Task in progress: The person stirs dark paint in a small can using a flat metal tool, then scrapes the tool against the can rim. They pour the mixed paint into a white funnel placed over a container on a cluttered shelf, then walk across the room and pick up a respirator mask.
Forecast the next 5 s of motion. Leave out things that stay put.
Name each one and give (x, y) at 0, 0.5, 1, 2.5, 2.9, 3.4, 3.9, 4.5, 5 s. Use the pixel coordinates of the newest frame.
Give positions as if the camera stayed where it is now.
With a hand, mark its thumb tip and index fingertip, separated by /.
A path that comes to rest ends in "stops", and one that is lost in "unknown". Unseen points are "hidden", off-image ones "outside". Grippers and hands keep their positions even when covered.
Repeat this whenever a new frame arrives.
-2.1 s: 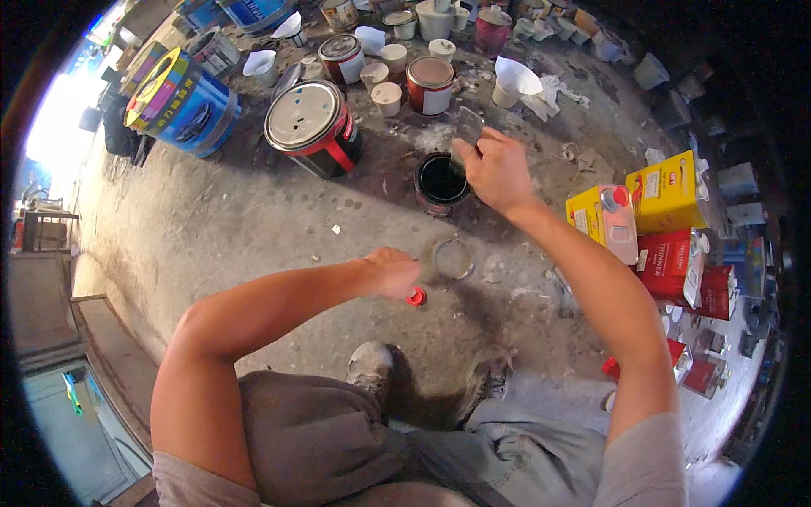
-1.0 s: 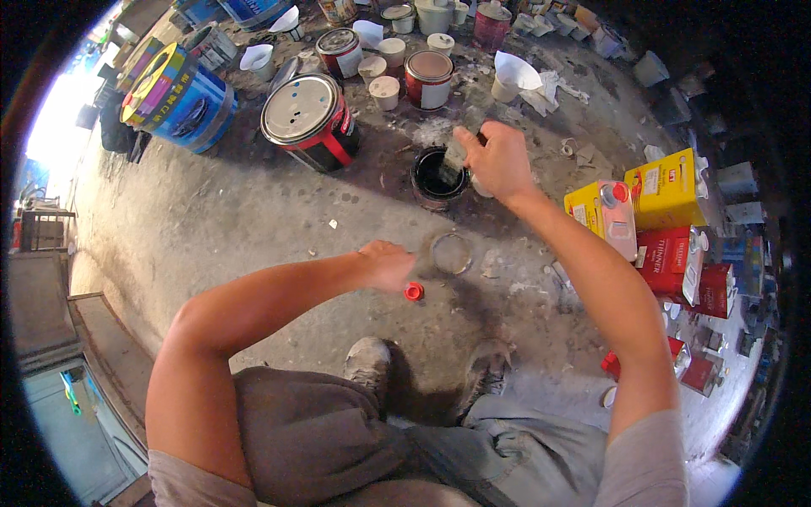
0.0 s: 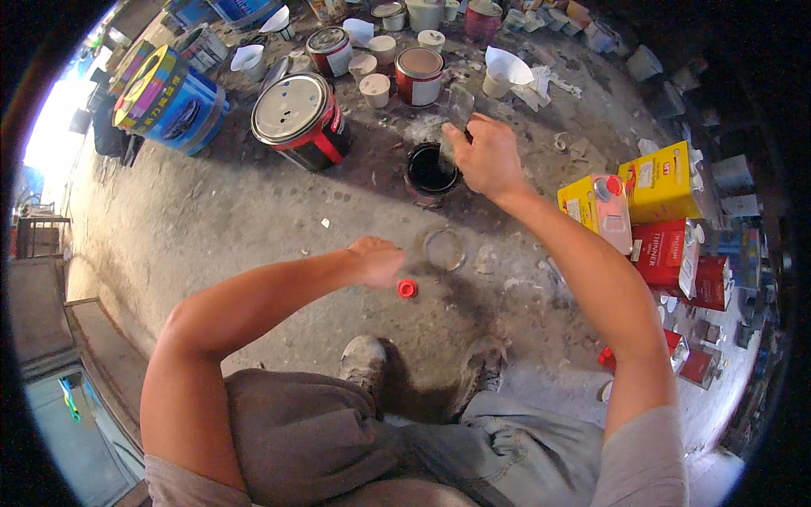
left hand: (391, 283)/(382, 268) (413, 212)/(384, 157) (421, 212)/(386, 149) unknown

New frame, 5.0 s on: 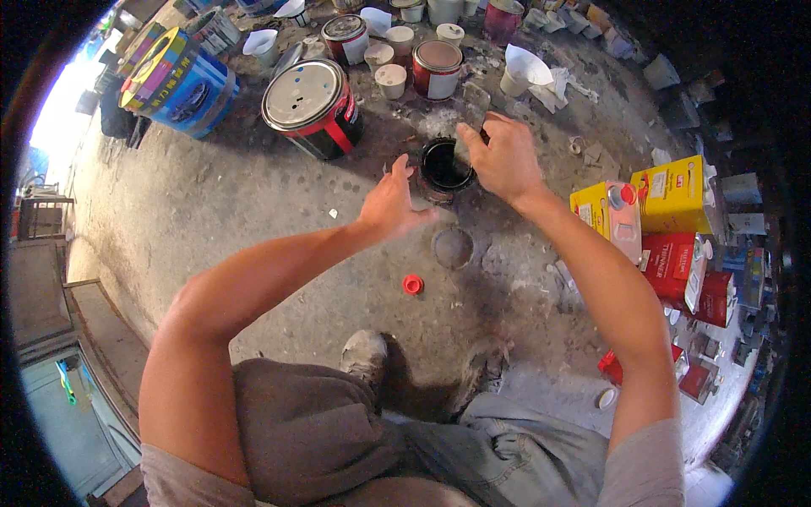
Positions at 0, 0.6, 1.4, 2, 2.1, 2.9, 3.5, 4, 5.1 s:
right hand: (462, 127)/(480, 139) (461, 124)/(484, 141) (461, 126)/(486, 139) (461, 130)/(485, 145) (462, 129)/(485, 146) (468, 127)/(487, 153) (470, 131)/(497, 151) (466, 125)/(484, 145) (465, 130)/(476, 142)

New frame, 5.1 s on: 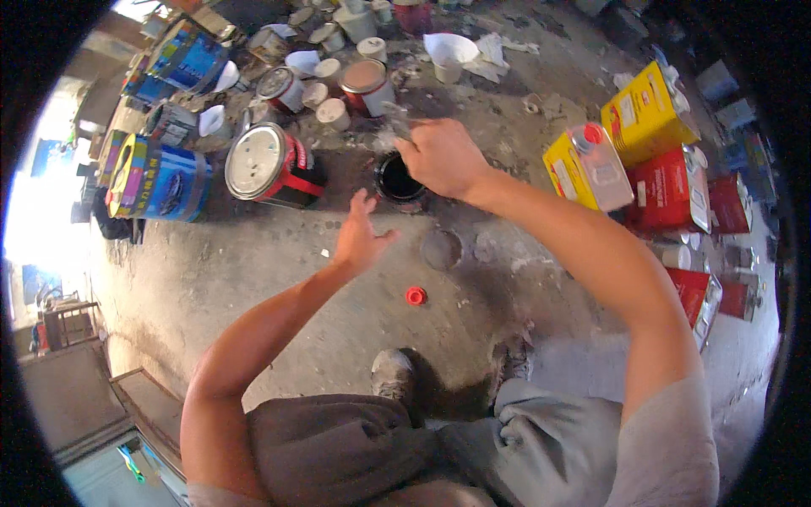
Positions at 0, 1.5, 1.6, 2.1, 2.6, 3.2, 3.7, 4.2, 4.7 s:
right hand: (394, 143)/(414, 147) (395, 147)/(423, 156) (396, 146)/(423, 153) (397, 148)/(425, 156) stops

